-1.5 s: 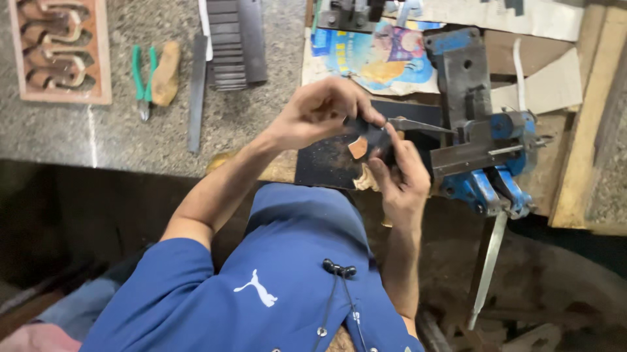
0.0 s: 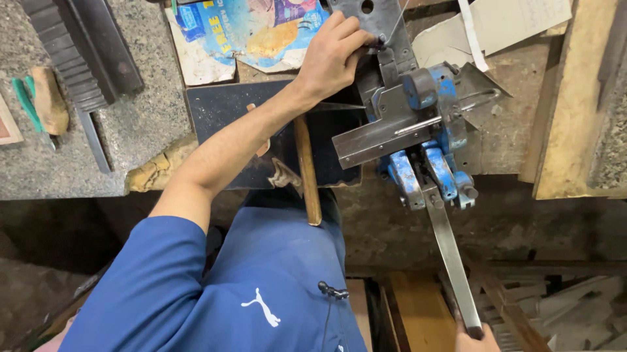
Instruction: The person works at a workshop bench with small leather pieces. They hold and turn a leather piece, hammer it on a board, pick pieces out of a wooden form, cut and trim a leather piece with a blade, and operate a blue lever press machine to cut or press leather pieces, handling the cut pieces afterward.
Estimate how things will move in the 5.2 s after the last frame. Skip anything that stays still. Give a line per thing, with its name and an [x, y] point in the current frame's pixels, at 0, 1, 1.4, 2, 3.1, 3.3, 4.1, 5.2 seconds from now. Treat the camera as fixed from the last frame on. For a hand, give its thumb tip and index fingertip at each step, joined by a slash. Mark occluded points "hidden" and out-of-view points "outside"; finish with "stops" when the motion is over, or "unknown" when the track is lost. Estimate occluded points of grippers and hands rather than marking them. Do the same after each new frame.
bent dark steel strip: [394, 27] [381, 37] [383, 39] [405, 19] [207, 112] [183, 114] [133, 187] [130, 232]
curved tan template piece: [263, 145] [263, 145] [263, 145] [263, 145] [263, 145] [263, 145] [187, 165] [123, 220]
long steel press lever: [453, 262] [453, 253] [450, 252] [459, 250] [375, 275] stops
left hand: [360, 52]/[370, 40] [347, 39]/[378, 32] [348, 38]/[382, 33] [363, 42]/[378, 35] [136, 123]/[161, 102] [124, 118]/[125, 88] [116, 128]/[103, 102] [138, 196]/[135, 162]
right hand: [454, 308]/[466, 320] [446, 295]/[460, 300] [448, 295]/[461, 301] [445, 289]/[463, 293] [253, 132]/[239, 114] [216, 142]/[206, 123] [194, 157]/[192, 133] [171, 202]/[156, 176]

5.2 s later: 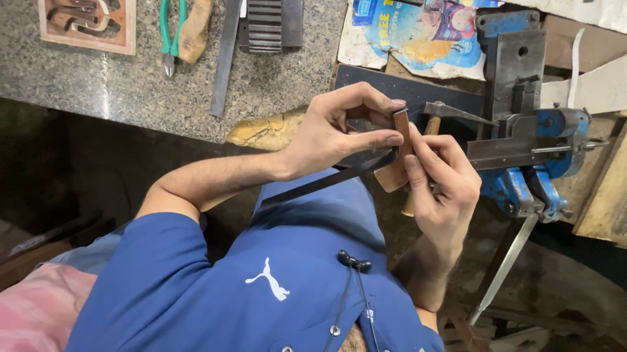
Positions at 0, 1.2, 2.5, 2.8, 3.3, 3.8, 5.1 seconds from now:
bent dark steel strip: [351, 173] [352, 174] [349, 176] [348, 178] [338, 166] [412, 133] [481, 239]
curved tan template piece: [400, 156] [405, 163] [397, 166] [396, 169] [387, 127] [406, 115] [406, 115]
wooden-handled hammer: [429, 135] [429, 135] [429, 135] [429, 135] [429, 135] [432, 151] [481, 288]
left hand: [391, 141]/[396, 112] [398, 148]/[403, 121] [383, 157]/[403, 120] [384, 160]/[402, 122] [352, 129]/[367, 108] [389, 151]/[400, 149] [464, 237]/[465, 231]
right hand: [407, 155]/[412, 129] [410, 162]/[418, 136] [401, 163]/[410, 140] [399, 165]/[408, 142] [394, 127]/[396, 114] [419, 169]/[442, 161] [447, 281]/[480, 292]

